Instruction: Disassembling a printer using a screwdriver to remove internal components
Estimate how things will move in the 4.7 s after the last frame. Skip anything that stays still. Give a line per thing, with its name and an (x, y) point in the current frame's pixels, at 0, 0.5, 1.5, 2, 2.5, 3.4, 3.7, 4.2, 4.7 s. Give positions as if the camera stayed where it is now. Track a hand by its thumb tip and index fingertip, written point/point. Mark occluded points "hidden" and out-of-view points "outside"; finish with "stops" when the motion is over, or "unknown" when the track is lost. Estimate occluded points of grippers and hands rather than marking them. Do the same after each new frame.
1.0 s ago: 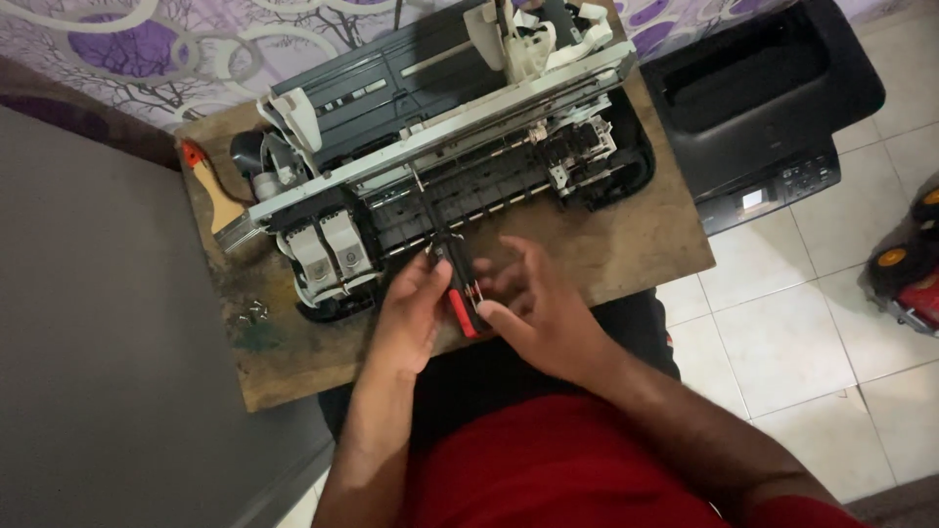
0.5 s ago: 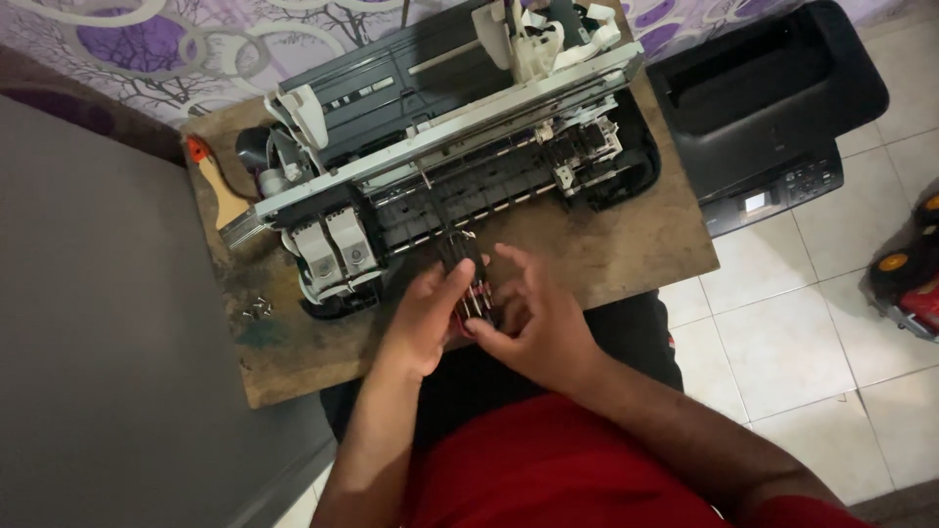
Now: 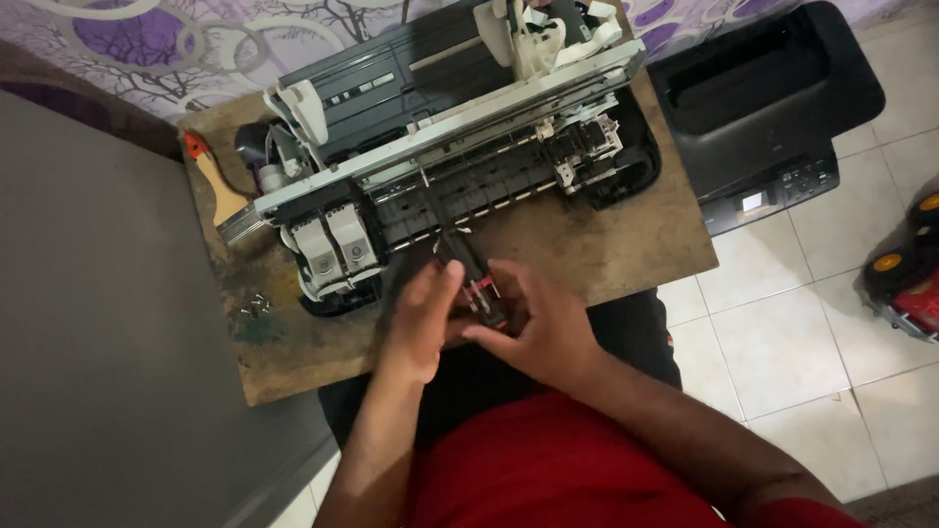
left hand: (452, 268)/(463, 265) (460, 281)/(462, 254) (477, 277)/(463, 249) (467, 266)/(467, 255) (477, 266)/(475, 253) (465, 267)/(458, 235) (478, 263)/(466, 234) (487, 256)/(457, 232) (477, 260)/(449, 225)
right hand: (467, 331)/(493, 260) (485, 329)/(498, 252) (465, 338)/(502, 245) (461, 331)/(480, 265) (460, 333)/(497, 247) (490, 309)/(501, 240) (456, 338)/(488, 232) (469, 315)/(492, 239) (485, 307)/(514, 229)

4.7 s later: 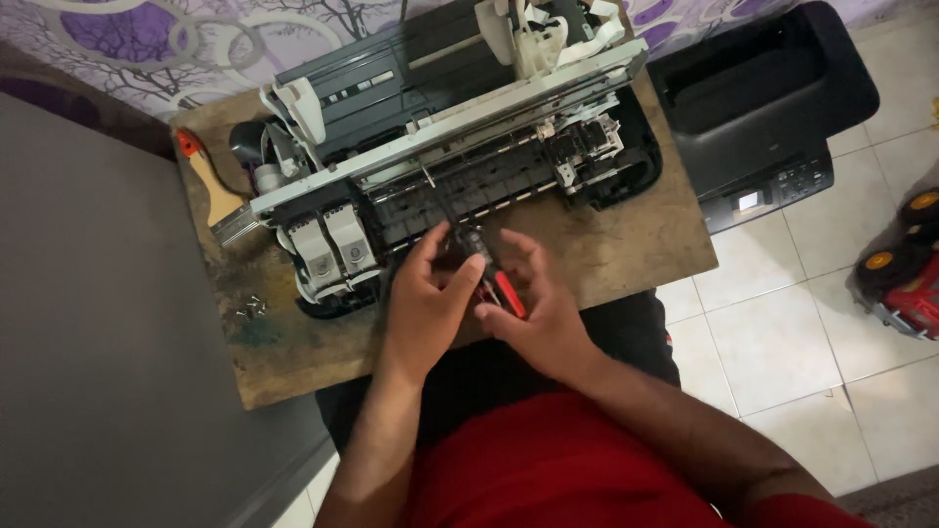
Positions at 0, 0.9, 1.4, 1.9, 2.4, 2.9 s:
left hand: (479, 261)/(449, 225) (489, 234)/(464, 224) (463, 243)/(444, 207) (487, 231)/(438, 202) (486, 242)/(442, 209) (475, 247)/(449, 209)
right hand: (486, 309)/(515, 230) (475, 299)/(489, 236) (490, 285)/(488, 226) (483, 285)/(483, 223) (488, 293)/(491, 228) (500, 303)/(507, 239)

